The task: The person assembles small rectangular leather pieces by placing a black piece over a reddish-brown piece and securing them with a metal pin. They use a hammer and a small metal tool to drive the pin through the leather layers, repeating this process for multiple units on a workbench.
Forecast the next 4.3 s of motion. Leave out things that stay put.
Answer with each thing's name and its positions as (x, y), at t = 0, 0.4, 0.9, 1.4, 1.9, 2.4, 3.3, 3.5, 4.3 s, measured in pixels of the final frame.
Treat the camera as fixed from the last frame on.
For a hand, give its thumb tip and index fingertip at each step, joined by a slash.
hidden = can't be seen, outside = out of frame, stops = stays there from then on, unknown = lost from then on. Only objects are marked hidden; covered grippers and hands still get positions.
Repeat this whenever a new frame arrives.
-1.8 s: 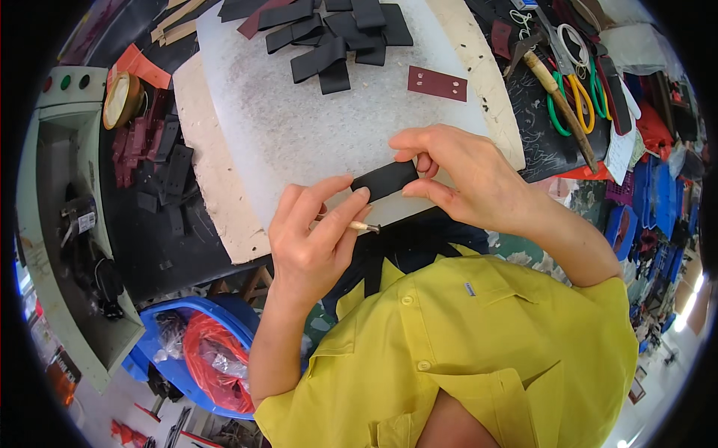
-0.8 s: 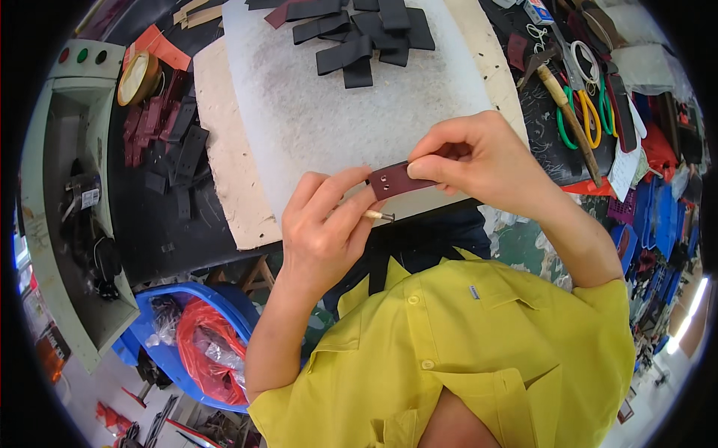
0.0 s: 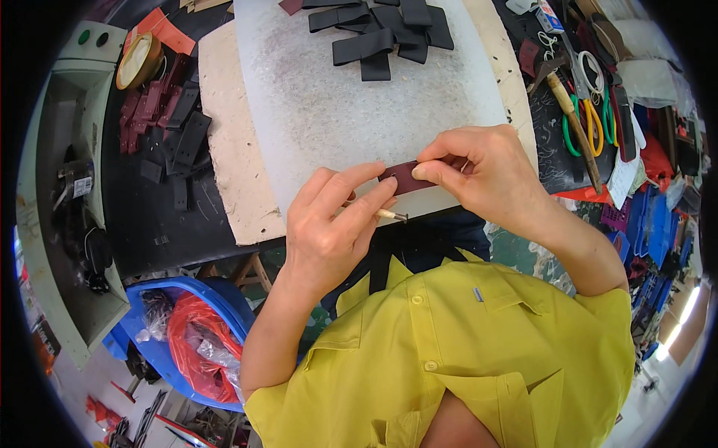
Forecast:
reddish-brown leather piece with holes: (408, 177) (412, 174) (410, 175) (413, 175) (411, 176) (421, 178) (439, 176) stops
small metal punch with wrapped handle: (384, 213) (380, 209) (377, 210) (379, 203) (303, 139) (385, 151) (406, 169) (417, 166) (405, 159)
hammer with wooden handle: (567, 103) (567, 103) (567, 103) (567, 103) (567, 103) (567, 103) (570, 102) (589, 100) (501, 169)
left hand: (381, 199)/(392, 184) (380, 199)/(387, 184) (377, 200)/(386, 182) (374, 198)/(386, 185) (314, 133)/(327, 116) (403, 154)/(400, 153) (426, 163)/(414, 174) (433, 164)/(420, 176) (423, 160)/(410, 158)
right hand: (422, 170)/(429, 164) (448, 157)/(457, 137) (442, 186)/(442, 176) (442, 182)/(448, 177) (446, 182)/(446, 178) (441, 184)/(449, 178) (562, 96)/(575, 97) (568, 117)/(582, 113) (506, 189)/(529, 174)

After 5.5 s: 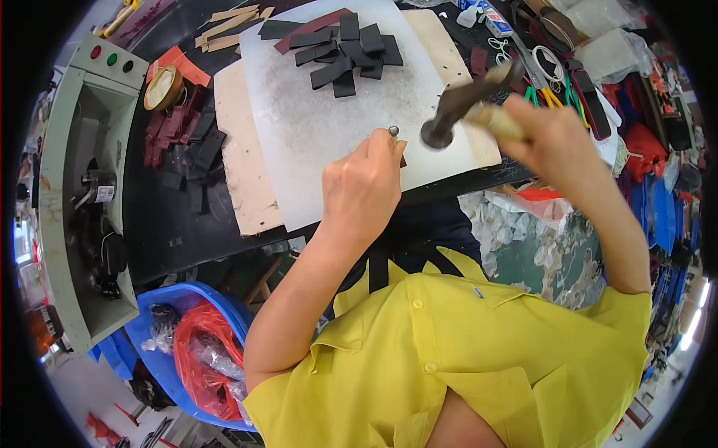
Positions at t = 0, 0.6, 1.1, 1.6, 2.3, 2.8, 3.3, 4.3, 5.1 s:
reddish-brown leather piece with holes: (402, 161) (402, 161) (402, 161) (402, 161) (402, 161) (402, 161) (402, 161) (430, 100) (430, 106)
small metal punch with wrapped handle: (394, 134) (323, 165) (337, 165) (370, 148) (326, 150) (350, 154) (390, 140) (247, 185) (369, 188)
hammer with wooden handle: (494, 118) (457, 162) (458, 162) (491, 52) (430, 155) (437, 133) (529, 62) (518, 96) (518, 96)
black rectangular leather piece: (331, 72) (331, 72) (331, 72) (331, 72) (331, 72) (331, 72) (331, 72) (331, 72) (383, 160)
black rectangular leather piece: (371, 38) (371, 38) (371, 38) (371, 38) (371, 38) (371, 38) (371, 38) (371, 38) (434, 63)
left hand: (394, 145)/(388, 148) (342, 161)/(334, 162) (354, 165)/(346, 167) (371, 160)/(361, 166) (341, 149)/(335, 155) (359, 158)/(349, 163) (382, 157)/(368, 163) (265, 168)/(251, 152) (363, 176)/(363, 152)
right hand: (494, 135)/(514, 122) (469, 169)/(477, 153) (469, 173)/(477, 154) (481, 111)/(493, 102) (449, 169)/(458, 151) (454, 144)/(462, 125) (523, 72)/(535, 69) (442, 98)/(445, 92) (462, 70)/(454, 59)

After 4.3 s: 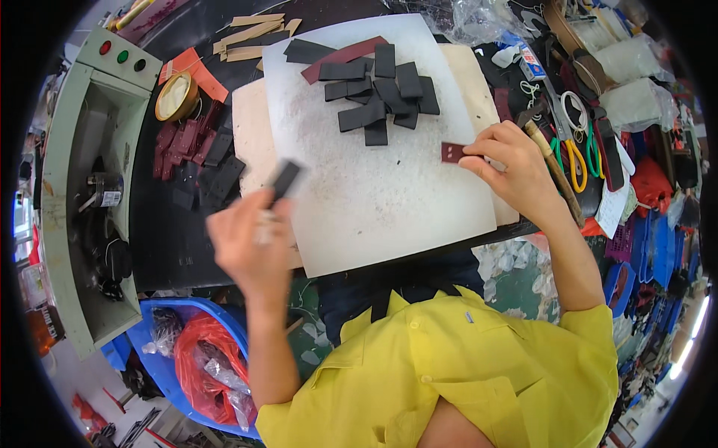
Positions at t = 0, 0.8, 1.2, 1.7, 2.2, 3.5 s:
reddish-brown leather piece with holes: (460, 153) (458, 157) (458, 157) (458, 157) (458, 157) (410, 223)
small metal punch with wrapped handle: (265, 227) (391, 244) (374, 244) (379, 253) stops
black rectangular leather piece: (361, 115) (407, 216) (410, 227) hidden hidden hidden
black rectangular leather piece: (409, 80) (475, 126) (413, 221) (409, 221) (409, 221) hidden
left hand: (283, 209)/(269, 194) (384, 228)/(388, 208) (390, 240)/(379, 205) (383, 241)/(393, 229) stops
right hand: (471, 152)/(475, 145) (498, 129)/(491, 116) (430, 216)/(429, 215) (429, 209)/(434, 200) (436, 232)/(438, 219) (422, 217)/(429, 214)

